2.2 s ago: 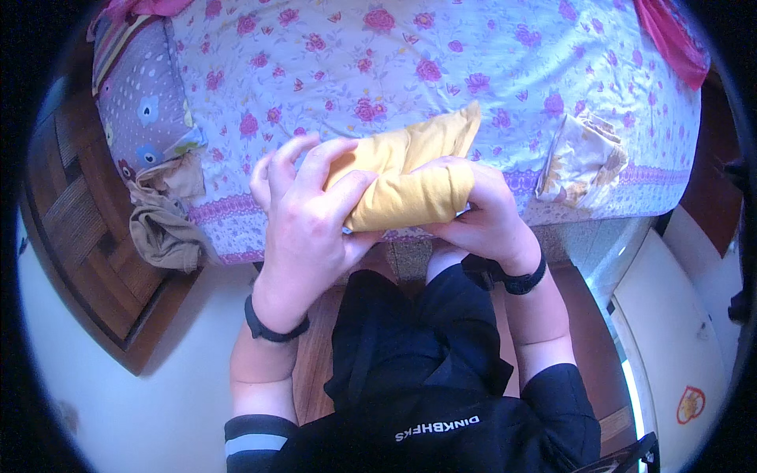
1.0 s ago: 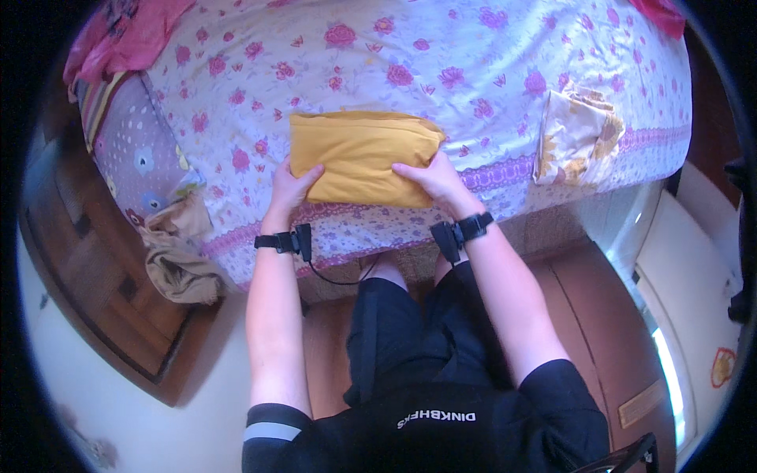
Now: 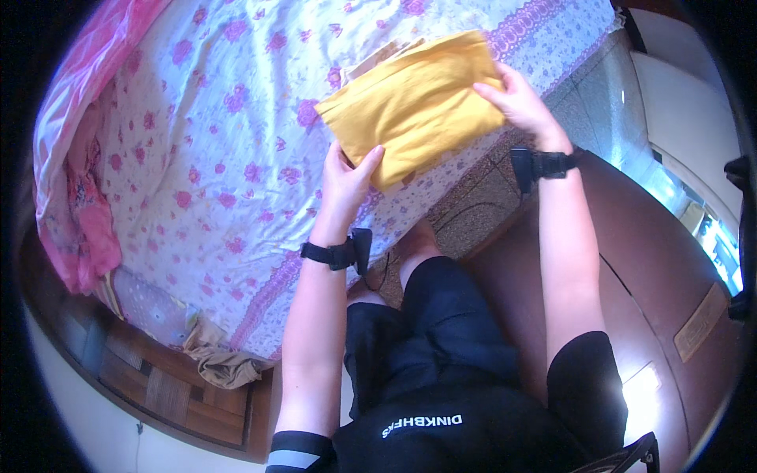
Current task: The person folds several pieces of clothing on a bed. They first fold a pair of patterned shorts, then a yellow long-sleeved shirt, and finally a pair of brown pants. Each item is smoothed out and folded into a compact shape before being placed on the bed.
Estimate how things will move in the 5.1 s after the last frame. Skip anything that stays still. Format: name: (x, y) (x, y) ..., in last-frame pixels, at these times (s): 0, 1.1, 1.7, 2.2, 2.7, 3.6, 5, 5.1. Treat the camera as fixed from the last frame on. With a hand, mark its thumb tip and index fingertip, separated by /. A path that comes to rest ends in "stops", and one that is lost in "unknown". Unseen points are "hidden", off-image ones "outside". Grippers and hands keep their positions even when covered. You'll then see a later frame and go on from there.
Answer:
brown pants: (225, 367) (225, 367) (223, 370) (222, 394) outside hidden hidden hidden
left hand: (382, 153)/(359, 129) (217, 282)/(210, 280) (240, 351)/(237, 357) (240, 402)/(232, 399) outside unknown
right hand: (475, 84)/(472, 65) (373, 154)/(366, 107) (328, 217)/(325, 173) (318, 219)/(314, 180) outside unknown

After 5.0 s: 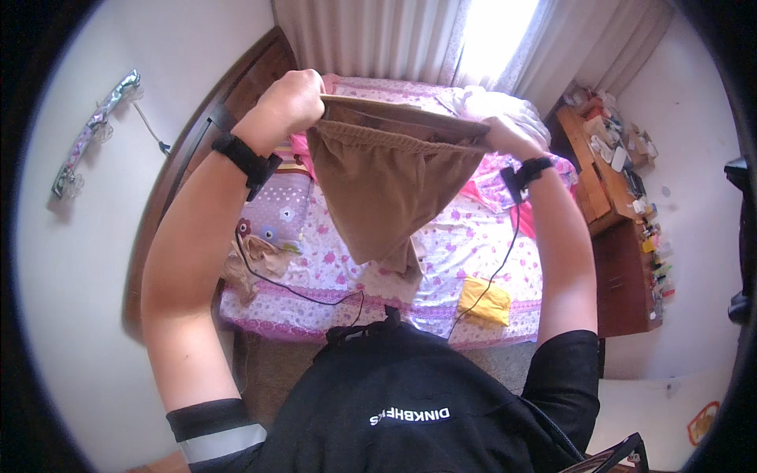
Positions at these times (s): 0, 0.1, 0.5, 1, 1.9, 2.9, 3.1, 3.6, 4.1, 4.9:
brown pants: (388, 183) (391, 174) (409, 150) (391, 156) (409, 183) (445, 186) (435, 182) (465, 108) (478, 153) (537, 156)
left hand: (310, 101)/(315, 97) (296, 94)/(305, 91) (296, 38)/(312, 34) (293, 72)/(301, 64) (358, 81)/(350, 83) (343, 105)/(339, 113) (371, 72)/(366, 75) (476, 72)/(462, 33) (428, 94)/(419, 47) (443, 78)/(434, 44)
right hand: (483, 127)/(473, 127) (496, 110)/(483, 109) (492, 125)/(487, 122) (521, 85)/(514, 80) (481, 96)/(496, 97) (497, 116)/(497, 118) (487, 98)/(484, 103) (502, 63)/(461, 55) (452, 142)/(469, 96) (480, 183)/(447, 177)

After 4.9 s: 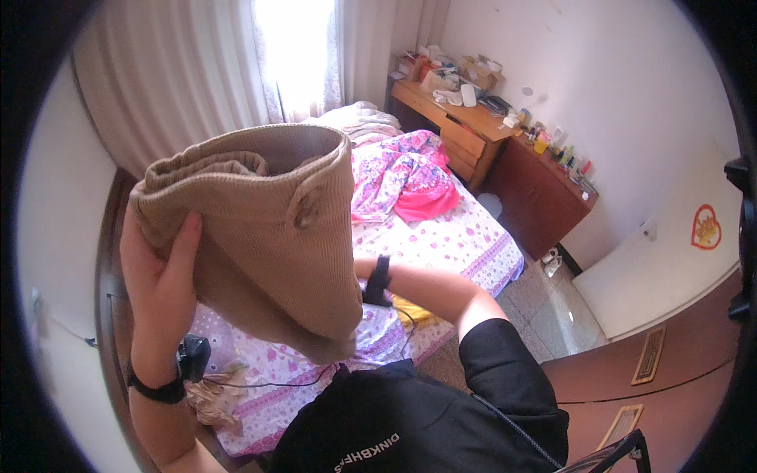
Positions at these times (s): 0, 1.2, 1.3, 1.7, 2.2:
brown pants: (266, 242) (282, 331) (275, 326) (262, 307) (220, 268)
left hand: (185, 214)/(170, 180) (241, 325)/(250, 325) (235, 321)/(241, 311) (215, 296)/(209, 287) (182, 287)/(145, 260)
right hand: (299, 249)/(274, 261) (316, 285)/(292, 308) (308, 275)/(290, 290) (268, 236)/(265, 236) (258, 216)/(260, 189)

